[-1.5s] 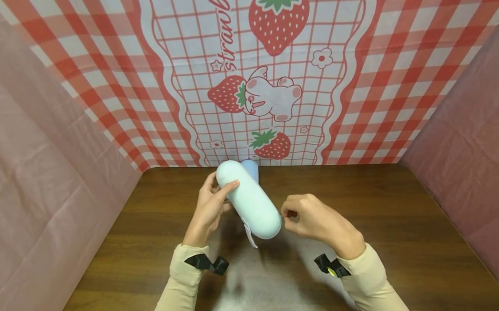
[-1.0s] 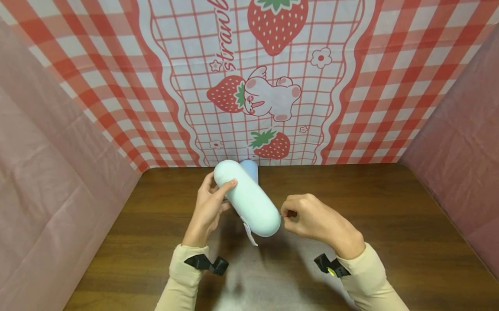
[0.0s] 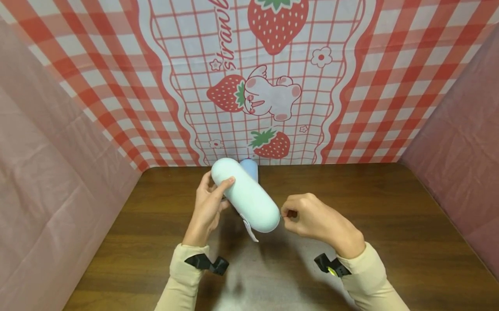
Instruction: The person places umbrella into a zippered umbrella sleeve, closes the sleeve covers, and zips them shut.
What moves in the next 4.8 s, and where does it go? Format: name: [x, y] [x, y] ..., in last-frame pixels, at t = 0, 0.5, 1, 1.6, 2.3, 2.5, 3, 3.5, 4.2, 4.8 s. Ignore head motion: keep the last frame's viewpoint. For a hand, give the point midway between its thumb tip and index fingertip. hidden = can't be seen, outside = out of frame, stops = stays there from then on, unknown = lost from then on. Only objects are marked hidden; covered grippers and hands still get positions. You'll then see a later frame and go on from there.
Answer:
mint green zippered umbrella case: [246, 195] [245, 194] [245, 193] [245, 192] [255, 186] [263, 191] [268, 211] [270, 239] [268, 243] [267, 242]
left hand: [232, 172] [231, 172] [230, 171] [229, 171] [228, 173] [226, 172] [250, 187] [278, 227] [278, 238] [278, 235]
right hand: [290, 218] [289, 219] [289, 220] [278, 198] [282, 194] [289, 191] [288, 201] [282, 225] [281, 220] [287, 214]

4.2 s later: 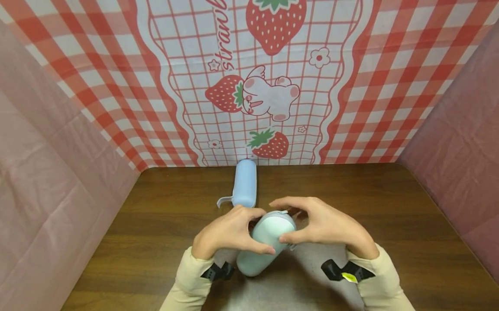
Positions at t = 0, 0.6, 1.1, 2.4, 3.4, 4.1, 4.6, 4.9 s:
mint green zippered umbrella case: [266, 243] [265, 242] [264, 243] [263, 243] [260, 238] [257, 234] stops
left hand: [276, 238] [276, 235] [277, 234] [277, 237] [274, 229] [270, 222] stops
right hand: [279, 220] [285, 214] [288, 214] [286, 217] [290, 214] [293, 212] [294, 216] [294, 216]

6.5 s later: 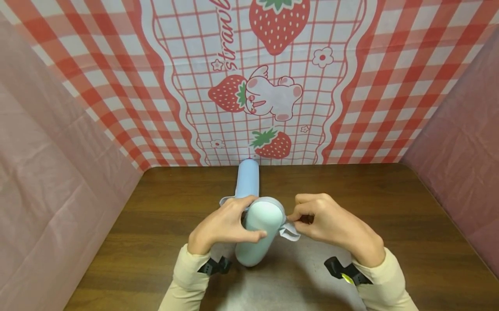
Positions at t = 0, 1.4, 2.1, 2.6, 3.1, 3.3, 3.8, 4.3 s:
mint green zippered umbrella case: [260, 231] [268, 240] [275, 246] [303, 248] [300, 232] [292, 223] [283, 198] [279, 187]
left hand: [269, 219] [283, 220] [262, 250] [284, 239] [292, 211] [295, 202] [289, 181] [283, 175]
right hand: [296, 223] [291, 209] [296, 223] [321, 241] [315, 238] [306, 230] [294, 205] [288, 194]

